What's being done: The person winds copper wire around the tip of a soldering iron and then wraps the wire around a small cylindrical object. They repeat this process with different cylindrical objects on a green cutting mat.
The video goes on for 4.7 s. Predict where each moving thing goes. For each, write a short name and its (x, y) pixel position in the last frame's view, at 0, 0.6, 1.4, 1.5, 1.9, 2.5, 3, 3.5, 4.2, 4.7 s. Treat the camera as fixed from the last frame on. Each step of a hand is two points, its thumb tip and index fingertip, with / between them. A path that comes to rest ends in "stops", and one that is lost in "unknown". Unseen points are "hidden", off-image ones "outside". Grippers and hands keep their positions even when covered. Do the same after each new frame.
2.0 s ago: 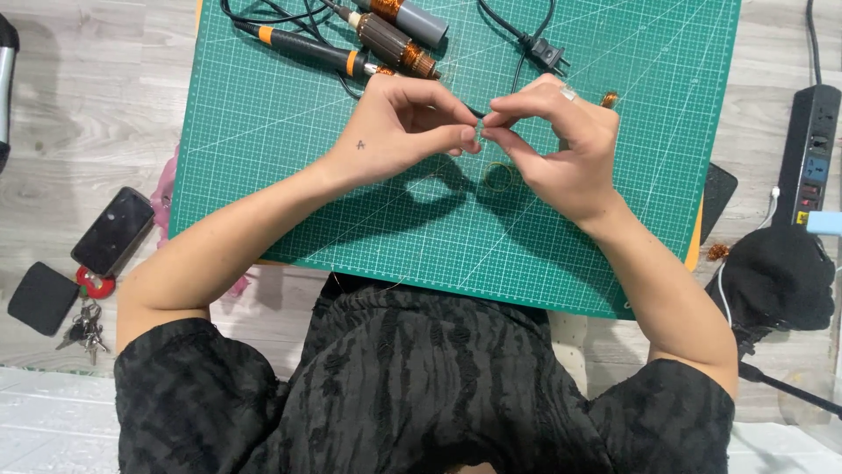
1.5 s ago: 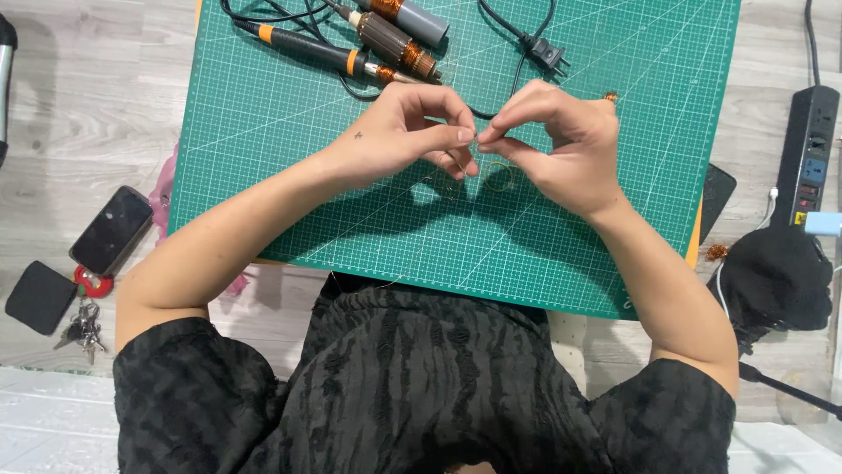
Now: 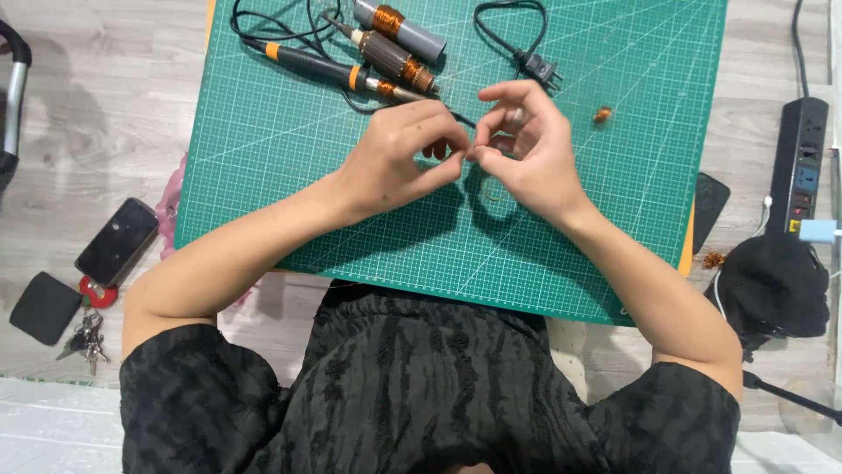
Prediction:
thin copper wire strand: (468, 153) (474, 152) (477, 149) (476, 151) (468, 150) (475, 136) (470, 143) (475, 138) stops
left hand: (462, 156)/(460, 147) (462, 151)/(471, 136) (464, 148)/(462, 137) (468, 147)/(464, 130) (459, 140)/(457, 142) (461, 123)/(462, 132) (462, 133)/(461, 130) (466, 132)/(468, 124) (453, 139)/(460, 135) (461, 129)/(469, 125)
right hand: (476, 152)/(480, 96) (486, 149)/(493, 92) (493, 143)/(493, 95) (486, 150)/(493, 93) (482, 153)/(488, 98) (479, 146)/(476, 122) (477, 148)/(482, 113) (480, 145)/(495, 107) (479, 145)/(498, 93) (475, 142)/(509, 96)

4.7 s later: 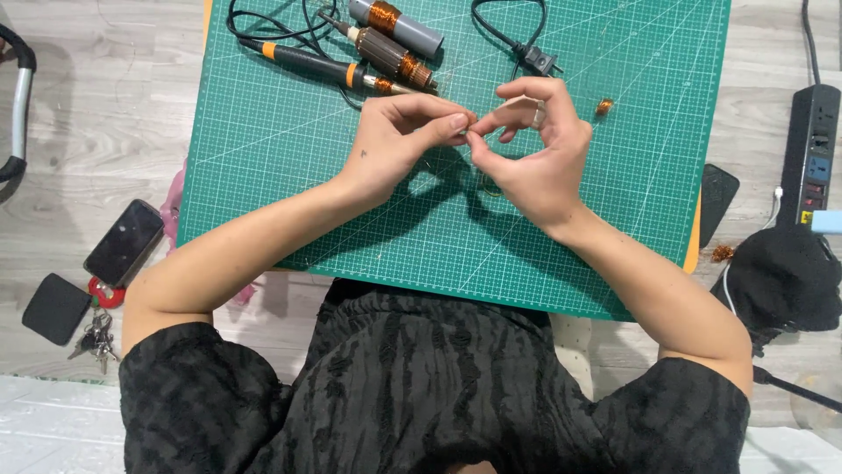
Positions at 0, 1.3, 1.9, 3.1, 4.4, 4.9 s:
left hand: (458, 126)/(466, 122) (456, 139)/(470, 137) (445, 94)/(444, 84) (460, 141)/(460, 126) (441, 126)/(450, 120) (452, 131)/(458, 124)
right hand: (472, 139)/(505, 91) (481, 140)/(497, 82) (484, 143)/(496, 80) (487, 140)/(481, 111) (493, 149)/(485, 149) (496, 159)/(466, 153)

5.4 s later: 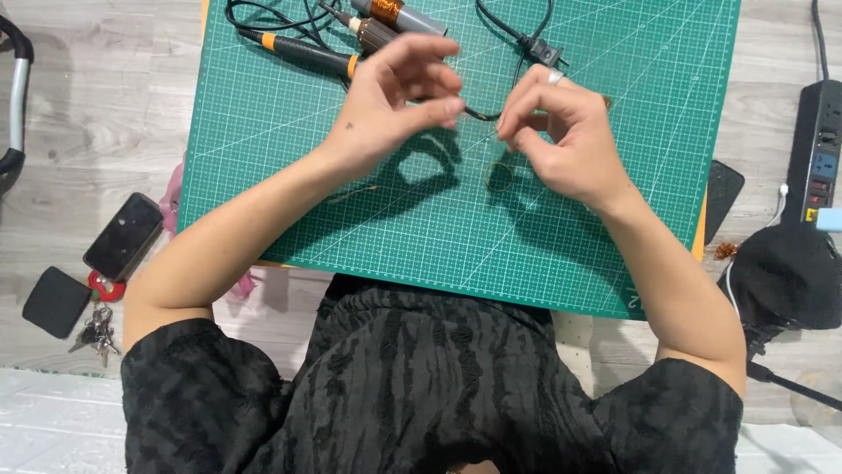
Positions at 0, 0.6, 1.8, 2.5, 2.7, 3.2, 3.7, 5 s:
thin copper wire strand: (489, 133) (484, 130) (558, 117) (529, 215) (526, 228) (554, 226) hidden (453, 70)
left hand: (454, 111)/(457, 56) (458, 122)/(470, 97) (442, 119)/(478, 102) (415, 94)/(418, 92) (425, 82)/(441, 75) (381, 35)/(412, 19) (368, 37)/(384, 6) (439, 118)/(458, 49)
right hand: (510, 131)/(505, 140) (497, 133)/(536, 125) (701, 76)/(657, 101) (475, 161)/(447, 148) (455, 165)/(445, 160) (459, 182)/(456, 172) (578, 94)/(577, 100) (568, 86)/(546, 75)

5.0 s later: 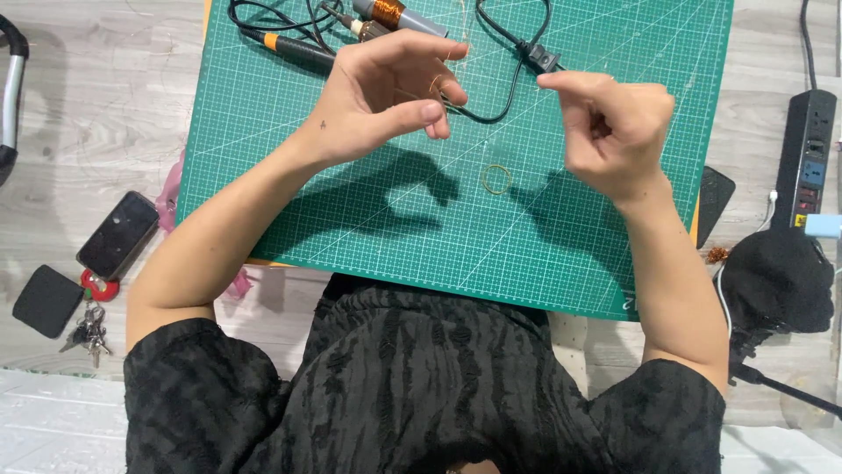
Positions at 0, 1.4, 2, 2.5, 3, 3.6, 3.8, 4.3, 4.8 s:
thin copper wire strand: (454, 72) (529, 81) (496, 88) hidden hidden (479, 105) (475, 116) (465, 116) (484, 131)
left hand: (440, 119)/(460, 52) (463, 122)/(475, 100) (462, 110)/(460, 100) (396, 33)/(388, 35) (382, 22)/outside (473, 130)/(472, 95) (463, 122)/(470, 107) (456, 107)/(463, 104) (469, 140)/(465, 141)
right hand: (565, 90)/(544, 79) (543, 84)/(533, 85) (557, 79)/(530, 81) (792, 24)/(758, 6) (713, 43)/(658, 30) (514, 119)/(474, 102) (501, 129)/(465, 123) (478, 142)/(455, 126) (499, 118)/(495, 108)

